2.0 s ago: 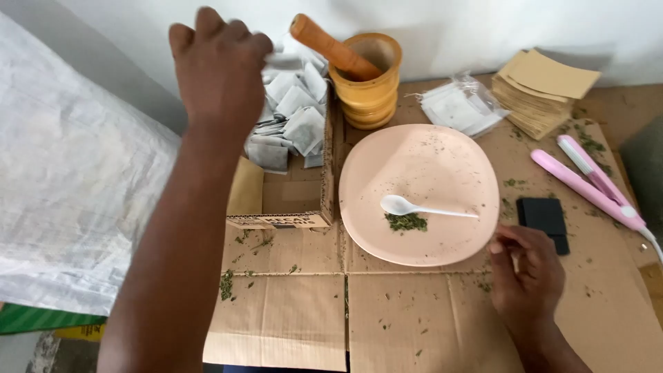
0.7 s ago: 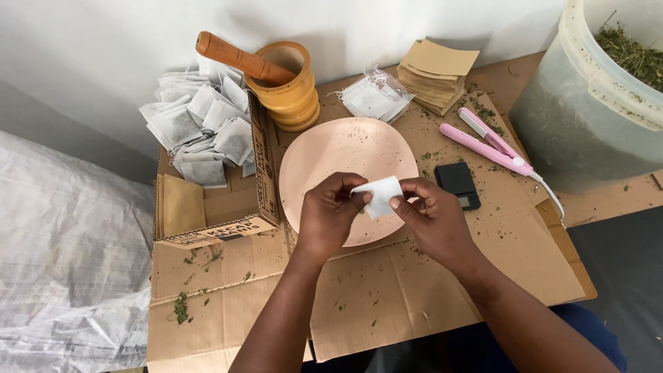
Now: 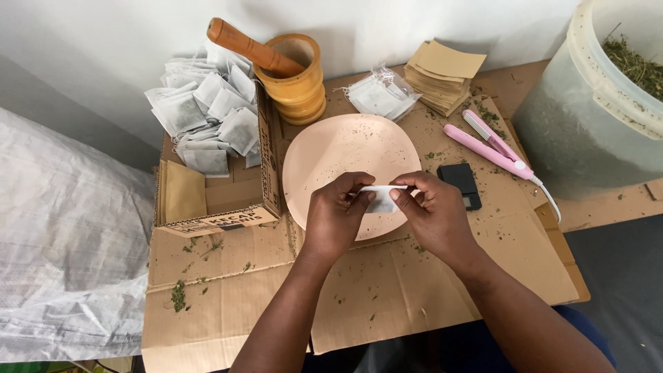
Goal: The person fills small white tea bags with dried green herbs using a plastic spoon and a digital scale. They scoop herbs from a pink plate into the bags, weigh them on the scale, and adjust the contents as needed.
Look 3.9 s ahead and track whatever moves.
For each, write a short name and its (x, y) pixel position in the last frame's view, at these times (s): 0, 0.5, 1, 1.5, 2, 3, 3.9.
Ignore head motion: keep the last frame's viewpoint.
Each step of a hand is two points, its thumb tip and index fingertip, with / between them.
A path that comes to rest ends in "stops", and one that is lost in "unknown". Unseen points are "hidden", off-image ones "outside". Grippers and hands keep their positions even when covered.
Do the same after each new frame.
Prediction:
white tea bag: (382, 199) (376, 203) (375, 204) (373, 203) (371, 209) (365, 215) (359, 209)
left hand: (373, 195)/(373, 181) (377, 201)/(367, 185) (370, 197)/(365, 183) (367, 197)/(363, 175) (364, 212)/(361, 184) (367, 211)/(366, 187) (354, 209)/(353, 188)
right hand: (395, 189)/(393, 186) (386, 190)/(386, 187) (389, 189)/(383, 177) (387, 192)/(385, 188) (405, 196)/(388, 197) (380, 218)/(373, 209) (396, 197)/(393, 192)

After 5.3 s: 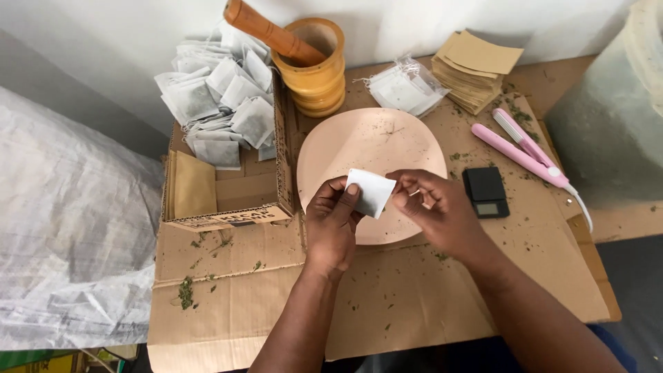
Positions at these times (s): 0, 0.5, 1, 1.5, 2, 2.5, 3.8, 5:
white tea bag: (370, 193) (389, 196) (398, 203) (416, 209) (397, 206) (413, 214) (406, 213) (429, 211)
left hand: (354, 185)/(356, 182) (387, 210)/(379, 195) (401, 223)/(392, 200) (410, 214)/(408, 206) (386, 205)/(388, 205) (400, 209)/(395, 207) (397, 208)/(388, 207) (419, 205)/(409, 205)
right hand: (393, 196)/(388, 177) (415, 189)/(411, 188) (423, 189)/(423, 182) (439, 194)/(437, 191) (518, 192)/(507, 183) (527, 213)/(514, 203) (533, 208)/(524, 192) (515, 212)/(514, 189)

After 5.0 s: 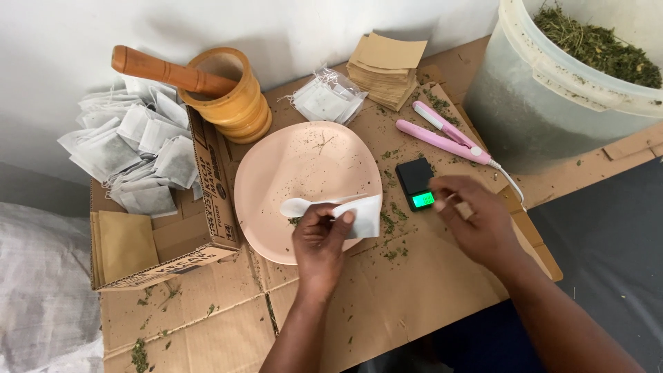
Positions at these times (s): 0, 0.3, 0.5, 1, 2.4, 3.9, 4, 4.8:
white tea bag: (359, 218) (388, 204) (394, 205) (425, 163) (419, 167) stops
left hand: (348, 214)/(340, 216) (377, 203)/(368, 205) (383, 205)/(374, 207) (350, 218)/(345, 210) (300, 258)/(301, 252) stops
right hand: (438, 201)/(433, 180) (406, 208)/(402, 183) (405, 200)/(402, 179) (441, 154)/(442, 136) (449, 162)/(441, 157) (446, 162)/(440, 156) (446, 162)/(441, 156) (441, 163)/(437, 154)

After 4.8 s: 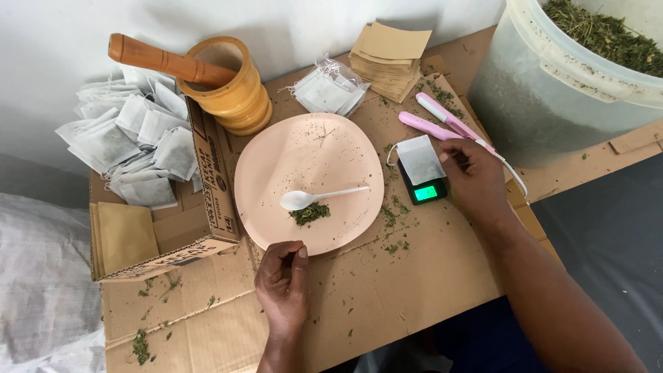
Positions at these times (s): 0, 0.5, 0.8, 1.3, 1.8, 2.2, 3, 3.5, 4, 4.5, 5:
white tea bag: (421, 160) (417, 160) (418, 162) (394, 171) (316, 222) (309, 237) (272, 224) (282, 218) (283, 214) (296, 211) (291, 209)
left hand: (300, 251)/(301, 245) (300, 252)/(302, 246) (299, 252)/(299, 246) (326, 240)/(319, 221) (314, 222)/(309, 218) (297, 231)/(300, 230) (254, 225)/(262, 226) (264, 216)/(272, 213) (272, 229)/(252, 198) (277, 222)/(272, 202) (277, 223)/(268, 200)
right hand: (443, 155)/(439, 145) (427, 146)/(421, 142) (427, 140)/(426, 135) (421, 162)/(412, 150) (338, 224)/(334, 205) (313, 231)/(310, 212) (346, 187)/(339, 185) (343, 185)/(333, 181) (346, 187)/(336, 185) (342, 192)/(331, 188) (341, 193)/(331, 188)

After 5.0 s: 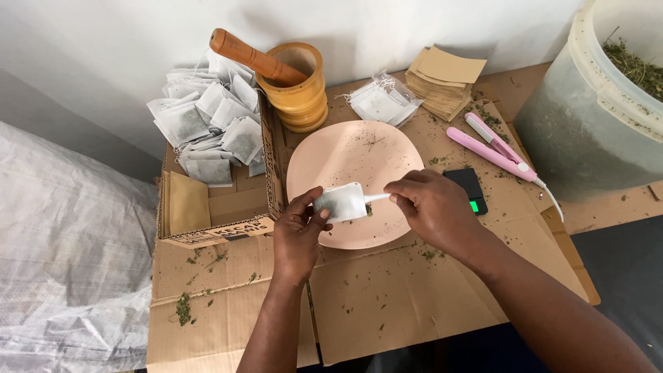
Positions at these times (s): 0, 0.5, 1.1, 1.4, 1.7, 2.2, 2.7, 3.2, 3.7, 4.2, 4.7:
white tea bag: (340, 203) (339, 204) (337, 203) (335, 202) (338, 204) (333, 201) (327, 200) (309, 199) (305, 210) (324, 215) (327, 215)
white plastic spoon: (369, 198) (368, 201) (367, 200) (366, 199) (367, 202) (366, 198) (376, 192) (388, 183) (386, 189) (378, 188) (378, 188)
left hand: (327, 213)/(321, 191) (328, 210)/(320, 189) (321, 209)/(317, 189) (317, 208)/(313, 188) (322, 210)/(318, 190) (316, 208)/(309, 189) (311, 210)/(302, 192) (298, 214)/(289, 196) (295, 218)/(291, 193) (311, 220)/(308, 195) (316, 220)/(310, 196)
right hand: (394, 193)/(383, 187) (391, 196)/(382, 194) (392, 195)/(382, 193) (392, 194)/(381, 191) (387, 201)/(378, 197) (393, 198)/(383, 192) (404, 192)/(395, 185) (419, 186)/(410, 181) (405, 197)/(402, 190) (362, 198)/(354, 186) (337, 192)/(331, 187)

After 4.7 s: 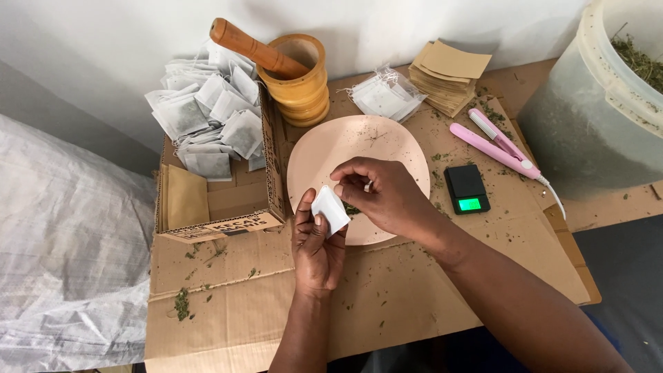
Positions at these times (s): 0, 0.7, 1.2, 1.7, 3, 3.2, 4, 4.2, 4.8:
white tea bag: (329, 210) (319, 210) (342, 197) (353, 204) (348, 205) stops
left hand: (318, 215)/(312, 190) (307, 216)/(300, 196) (319, 209)/(324, 187) (342, 206)/(343, 197) (332, 206)/(330, 200) stops
right hand: (340, 187)/(335, 181) (356, 188)/(348, 176) (361, 192)/(357, 187) (392, 199)/(383, 193) (501, 191)/(480, 180) (499, 191)/(482, 180) (502, 192)/(482, 180) (508, 193)/(489, 191) (510, 192)/(491, 195)

